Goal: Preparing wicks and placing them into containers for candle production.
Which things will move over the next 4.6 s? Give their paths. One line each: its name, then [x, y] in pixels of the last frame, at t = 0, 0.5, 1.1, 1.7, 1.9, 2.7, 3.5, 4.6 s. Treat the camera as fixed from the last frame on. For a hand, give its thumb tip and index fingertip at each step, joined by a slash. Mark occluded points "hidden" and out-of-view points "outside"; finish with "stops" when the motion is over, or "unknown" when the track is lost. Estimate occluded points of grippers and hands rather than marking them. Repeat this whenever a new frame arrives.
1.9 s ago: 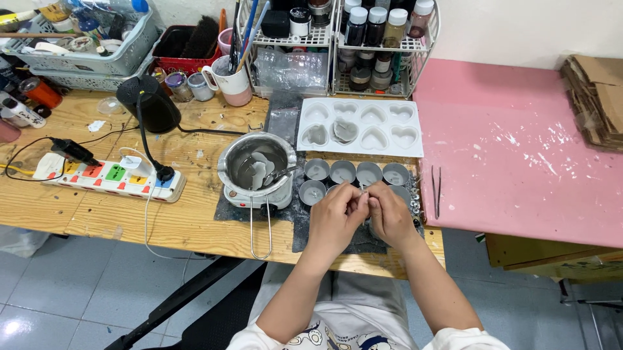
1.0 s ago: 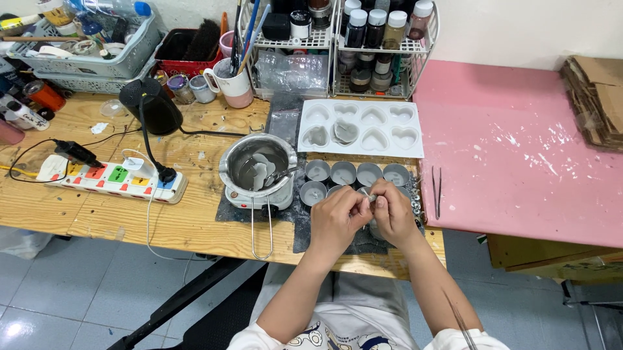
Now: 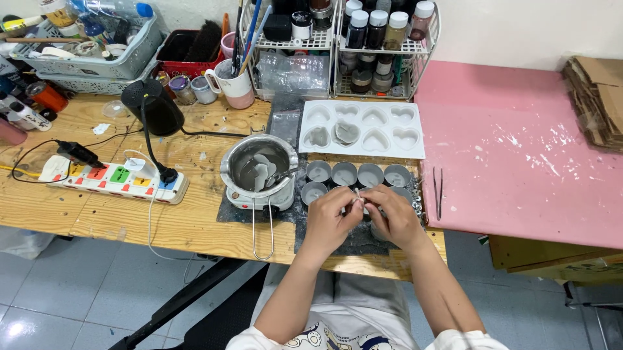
short white candle wick: [359, 196] [359, 201] [377, 208] [393, 215] [390, 210] [375, 206] [366, 226] [363, 211]
left hand: [362, 201]/[356, 203] [361, 201]/[356, 205] [354, 211]/[347, 213] [356, 218]/[362, 197] [302, 217]/[297, 201] [285, 210]/[275, 194] [362, 221]/[360, 214] [359, 219]/[355, 213]
right hand: [364, 203]/[363, 192] [364, 208]/[362, 195] [374, 215]/[377, 205] [395, 205]/[398, 194] [390, 201]/[392, 190] [378, 200]/[377, 189] [373, 226]/[373, 212] [367, 216]/[367, 211]

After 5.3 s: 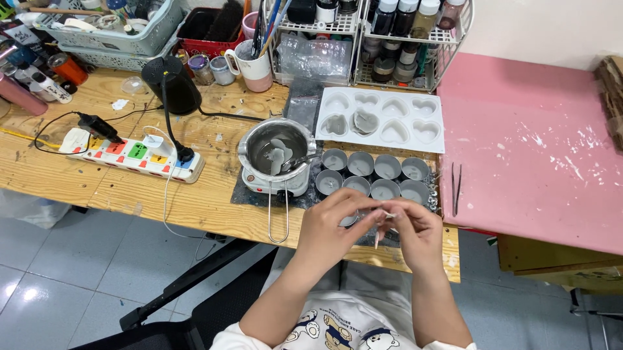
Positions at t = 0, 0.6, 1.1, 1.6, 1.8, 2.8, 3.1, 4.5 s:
short white candle wick: [379, 231] [383, 208] [384, 207] [385, 205] [384, 205] [385, 211] [383, 227] [396, 224]
left hand: [379, 215]/[377, 203] [379, 214]/[378, 200] [379, 213]/[378, 201] [378, 211]/[379, 196] [380, 210]/[377, 198] [381, 210]/[377, 201] [385, 216]/[387, 205] [389, 225]/[384, 220]
right hand: [391, 210]/[382, 207] [387, 211]/[386, 204] [390, 208]/[386, 201] [391, 208]/[388, 201] [392, 208]/[389, 201] [394, 213]/[392, 205] [395, 211]/[398, 204] [395, 214]/[391, 222]

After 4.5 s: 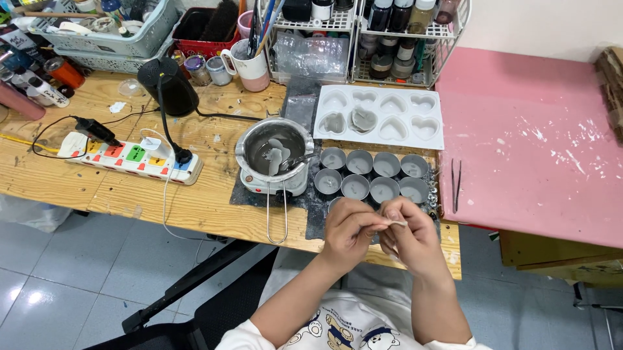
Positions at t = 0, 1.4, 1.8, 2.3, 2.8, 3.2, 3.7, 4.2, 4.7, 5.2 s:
short white candle wick: [395, 223] [384, 215] [401, 212] [388, 231] [288, 143] hidden hidden hidden hidden hidden
dark metal tweezers: [456, 186] [456, 186] [456, 186] [456, 186] [456, 186] [456, 186] [456, 186] [435, 146] [331, 128] [296, 137]
left hand: [388, 224]/[382, 219] [374, 214]/[371, 210] [368, 215]/[367, 208] [265, 156]/[266, 144] [230, 185]/[230, 174] [282, 209]/[309, 213] [307, 200]/[325, 208] [299, 202]/[311, 201] [278, 203]/[294, 212] [276, 204]/[293, 213]
right hand: [394, 212]/[390, 220] [393, 222]/[385, 228] [411, 212]/[401, 233] [389, 198]/[379, 196] [297, 142]/[285, 124] [375, 135]/[370, 122] [458, 187]/[473, 193] [446, 166]/[449, 149] [331, 131]/[333, 125] [293, 144]/[298, 137]

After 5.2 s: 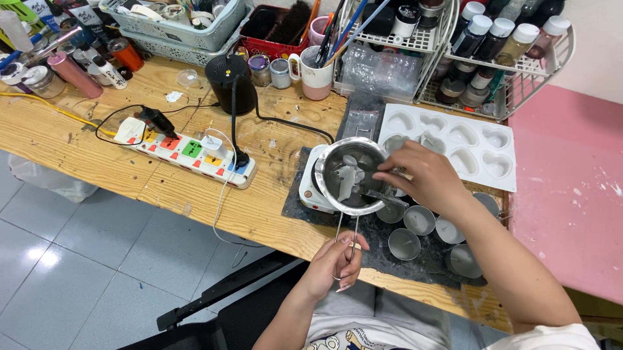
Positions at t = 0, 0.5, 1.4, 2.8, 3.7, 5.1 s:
steel melting pot with wire handle: [354, 176] [351, 174] [353, 173] [339, 172] [342, 172] [344, 173]
metal spoon: [380, 195] [380, 195] [380, 195] [358, 173] [362, 174] [369, 181]
dark metal tweezers: [389, 173] [372, 158] [417, 161] [525, 236] stops
left hand: [347, 236]/[363, 250] [344, 232]/[361, 245] [351, 232]/[368, 243] [364, 226]/[381, 234] [350, 227]/[372, 237] [343, 230]/[368, 245]
right hand: [379, 177]/[386, 170] [366, 162]/[376, 157] [413, 162]/[419, 156] [372, 167]/[369, 158] [379, 182]/[374, 172] [390, 170]/[380, 172]

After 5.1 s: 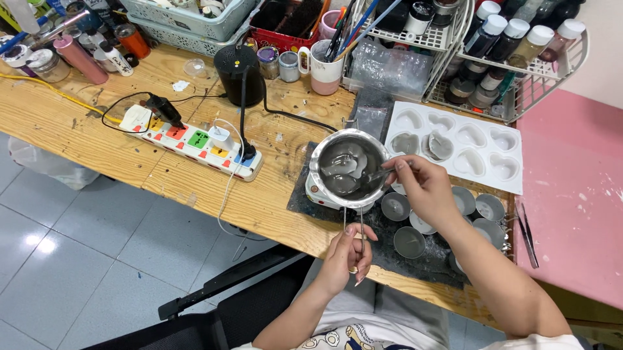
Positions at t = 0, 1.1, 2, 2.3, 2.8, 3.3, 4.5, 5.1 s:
metal spoon: [375, 177] [379, 170] [379, 152] [369, 172] [371, 171] [365, 178] [365, 188] [370, 191]
left hand: [347, 225]/[372, 240] [346, 223]/[372, 240] [347, 223]/[372, 239] [348, 223]/[373, 238] [347, 222]/[373, 238] [347, 222]/[374, 239] [370, 220]/[391, 230] [385, 216]/[404, 219]
right hand: [397, 167]/[386, 168] [398, 184]/[389, 172] [411, 153]/[403, 151] [391, 180]/[384, 175] [377, 192]/[371, 180] [393, 175]/[383, 173] [387, 217]/[384, 208] [393, 218]/[384, 208]

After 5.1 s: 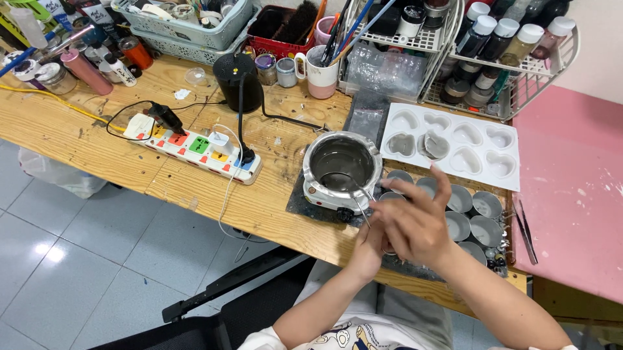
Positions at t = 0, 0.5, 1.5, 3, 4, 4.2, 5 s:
metal spoon: [357, 188] [363, 178] [376, 186] [376, 186] [376, 186] [372, 189] [376, 171]
left hand: [377, 214]/[396, 217] [387, 213]/[405, 217] [398, 206]/[414, 211] [398, 213]/[413, 216] [396, 214]/[410, 220] stops
right hand: [379, 214]/[370, 204] [405, 167]/[392, 169] [532, 174]/[532, 165] [458, 157]/[454, 144] [473, 193]/[476, 180] [392, 202]/[389, 187] [399, 178]/[403, 172]

